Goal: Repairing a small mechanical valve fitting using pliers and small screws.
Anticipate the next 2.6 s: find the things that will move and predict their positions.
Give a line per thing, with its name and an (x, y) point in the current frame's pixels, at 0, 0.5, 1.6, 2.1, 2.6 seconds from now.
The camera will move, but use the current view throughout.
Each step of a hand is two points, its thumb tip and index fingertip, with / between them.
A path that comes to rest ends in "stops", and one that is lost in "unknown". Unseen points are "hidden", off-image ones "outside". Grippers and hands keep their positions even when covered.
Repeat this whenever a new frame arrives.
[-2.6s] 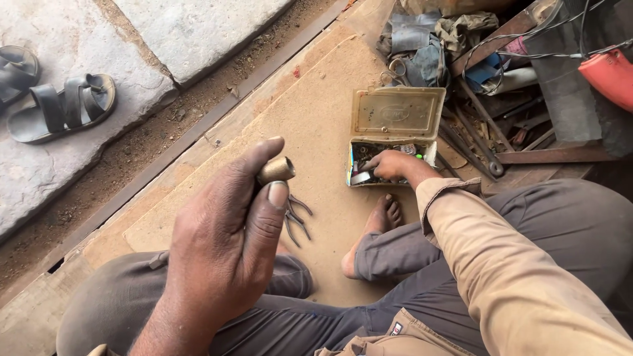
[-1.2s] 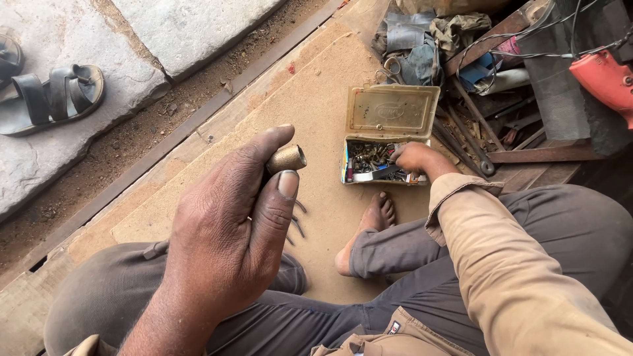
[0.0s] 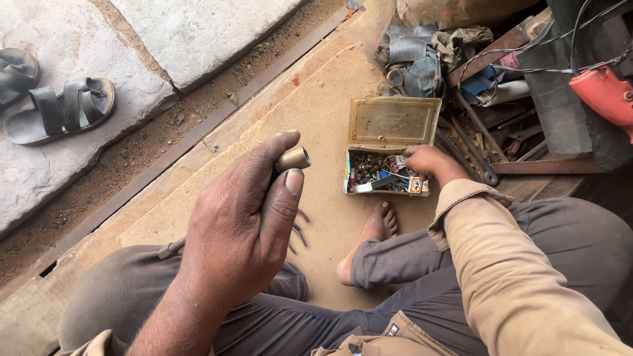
right hand: (408, 164)/(401, 155) (376, 176)/(362, 160) (381, 172)/(361, 164) (379, 168)/(375, 167) (388, 146)/(383, 141)

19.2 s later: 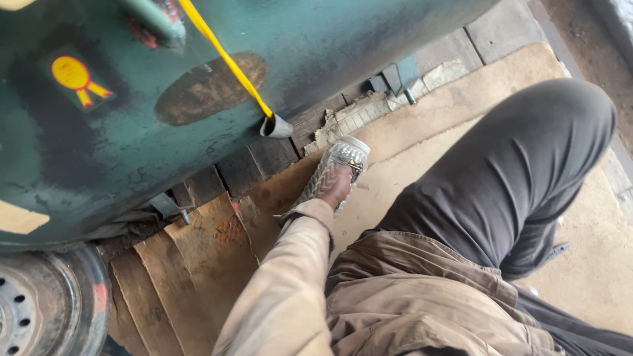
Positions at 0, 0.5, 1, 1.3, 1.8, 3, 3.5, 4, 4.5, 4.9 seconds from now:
left hand: (349, 170)/(347, 168) (371, 161)/(379, 165) outside outside outside outside outside outside outside outside

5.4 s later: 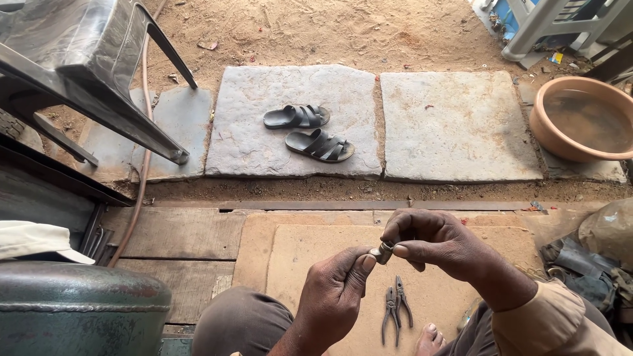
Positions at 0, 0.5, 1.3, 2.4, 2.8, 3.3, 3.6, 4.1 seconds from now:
left hand: (372, 261)/(381, 258) (372, 262)/(377, 258) (379, 265)/(378, 258) (380, 266)/(380, 260) (378, 265)/(379, 261) (381, 266)/(379, 254) (380, 269)/(371, 251) (377, 264)/(368, 242)

